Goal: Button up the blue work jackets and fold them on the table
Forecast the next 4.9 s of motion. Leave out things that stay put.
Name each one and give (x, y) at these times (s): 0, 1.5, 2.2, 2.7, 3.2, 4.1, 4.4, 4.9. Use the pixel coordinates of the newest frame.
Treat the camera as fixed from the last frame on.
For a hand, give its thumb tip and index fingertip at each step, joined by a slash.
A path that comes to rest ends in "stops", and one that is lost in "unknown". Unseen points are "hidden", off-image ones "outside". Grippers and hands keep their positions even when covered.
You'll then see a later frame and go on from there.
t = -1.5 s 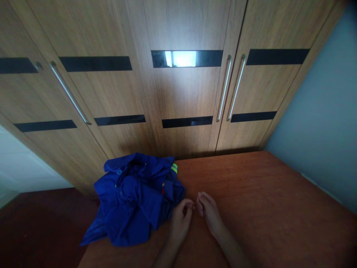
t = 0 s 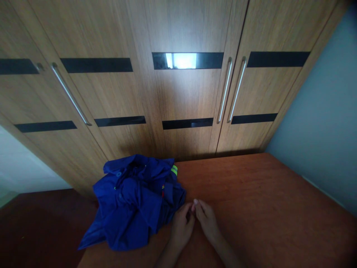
right hand: (195, 202)/(193, 213) (192, 204)/(192, 202) (196, 199)/(194, 199) (196, 201)/(195, 199) (197, 200)/(197, 199) stops

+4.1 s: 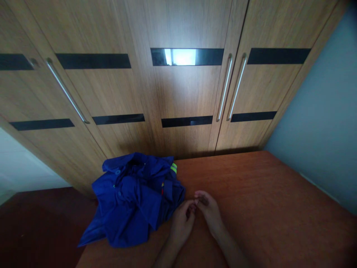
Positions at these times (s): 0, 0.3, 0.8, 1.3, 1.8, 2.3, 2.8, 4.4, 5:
left hand: (194, 209)/(199, 205) (194, 209)/(199, 205) (194, 209)/(198, 205) (193, 210)/(199, 208) (194, 209)/(199, 208) (193, 209)/(199, 208) (193, 209)/(199, 209) (136, 179)/(121, 173) (124, 186)/(115, 183)

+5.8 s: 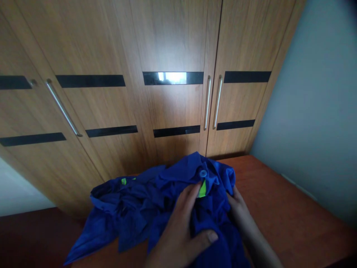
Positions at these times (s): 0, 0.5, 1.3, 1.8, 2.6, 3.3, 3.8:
blue work jacket with neon stripes: (204, 212) (198, 218) (198, 216) (198, 216) (203, 216) (200, 195) (193, 204)
blue work jacket with neon stripes: (127, 208) (124, 208) (119, 209) (114, 214) stops
left hand: (211, 233)/(198, 186) (153, 208)/(152, 193) (121, 230)/(136, 212) (187, 185)/(184, 178) (164, 186)/(169, 182) (130, 121)/(132, 115) (183, 125)/(177, 124)
right hand: (219, 187)/(218, 175) (215, 198)/(222, 184) (217, 192)/(214, 182) (214, 185)/(213, 182) (233, 175)/(232, 178) (250, 122)/(249, 117) (198, 129)/(195, 124)

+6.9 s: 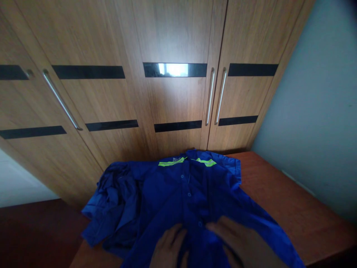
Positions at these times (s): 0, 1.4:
left hand: (180, 251)/(187, 232) (183, 201)/(183, 189)
right hand: (228, 250)/(208, 233) outside/(202, 267)

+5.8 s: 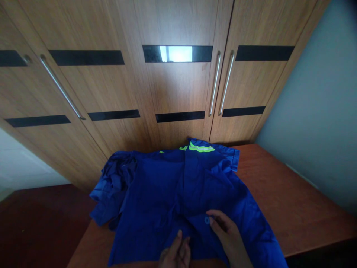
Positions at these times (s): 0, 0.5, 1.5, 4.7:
right hand: (209, 217)/(206, 214) (204, 221)/(200, 217) (195, 226)/(188, 222) (197, 201)/(200, 199)

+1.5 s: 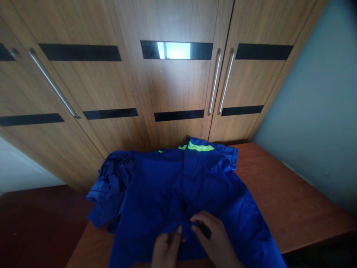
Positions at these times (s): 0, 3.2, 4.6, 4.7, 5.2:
right hand: (196, 227)/(189, 222) (197, 201)/(200, 198) (200, 208)/(194, 205) (199, 207)/(193, 205) (194, 201)/(191, 205)

